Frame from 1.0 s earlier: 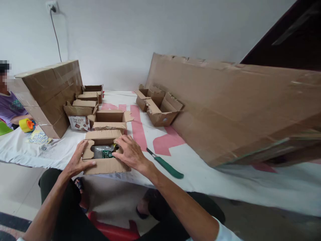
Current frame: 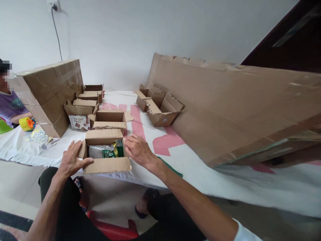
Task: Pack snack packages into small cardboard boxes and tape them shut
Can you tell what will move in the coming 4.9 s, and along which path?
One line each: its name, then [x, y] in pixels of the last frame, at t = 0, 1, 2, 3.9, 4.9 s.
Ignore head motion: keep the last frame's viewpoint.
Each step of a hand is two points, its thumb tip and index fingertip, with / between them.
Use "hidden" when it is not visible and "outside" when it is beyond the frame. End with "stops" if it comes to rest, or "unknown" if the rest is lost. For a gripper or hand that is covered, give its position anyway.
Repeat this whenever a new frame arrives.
green and clear snack bag: [105, 151] [102, 154] [108, 142] [107, 121] [109, 121]
left hand: [90, 158]/[84, 143] [99, 167]/[89, 143] unknown
right hand: [127, 145]/[125, 148] [113, 151]/[113, 153] [113, 132]/[110, 136] [114, 129]/[111, 126] [115, 130]/[112, 128]

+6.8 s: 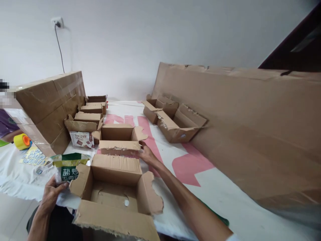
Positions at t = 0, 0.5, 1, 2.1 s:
green and clear snack bag: [69, 168] [74, 158] [81, 136] [89, 121]
left hand: [70, 184]/[66, 176] [70, 170]/[71, 167] [78, 146]/[77, 144] [87, 130]/[85, 127]
right hand: [131, 153]/[132, 142] [131, 151]/[132, 143] [131, 150]/[131, 149] [132, 151]/[132, 149]

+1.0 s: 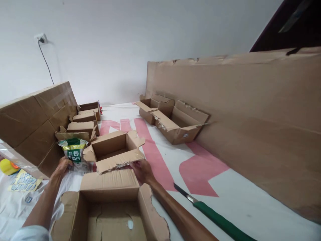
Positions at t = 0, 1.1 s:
green and clear snack bag: [74, 151] [82, 133]
left hand: [72, 163]/[70, 161] [81, 142]/[79, 140]

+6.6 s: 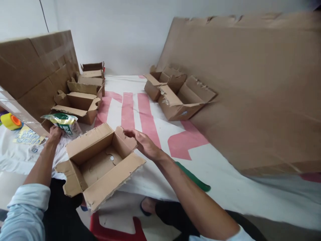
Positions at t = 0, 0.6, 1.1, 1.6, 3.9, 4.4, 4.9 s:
green and clear snack bag: [64, 125] [69, 120] [72, 116] [67, 115] [67, 115] [75, 112] [73, 110]
open small cardboard box with notched flaps: [99, 164] [101, 166] [99, 165] [104, 162] hidden [120, 133] [118, 131]
right hand: [133, 133]/[122, 133] [129, 150]/[125, 141] [125, 151]/[121, 146] [136, 152]/[134, 158] unknown

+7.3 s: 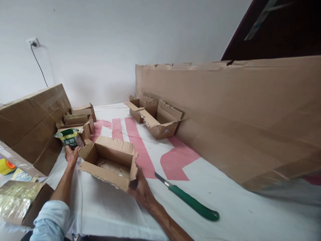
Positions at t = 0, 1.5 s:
left hand: [78, 146]/[73, 147] [73, 171]/[74, 166]

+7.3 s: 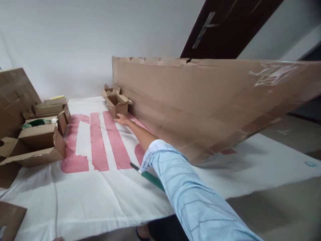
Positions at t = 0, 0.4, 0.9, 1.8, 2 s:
taped-shut small cardboard box: [10, 221] [10, 221] [10, 221] [14, 211] [65, 192]

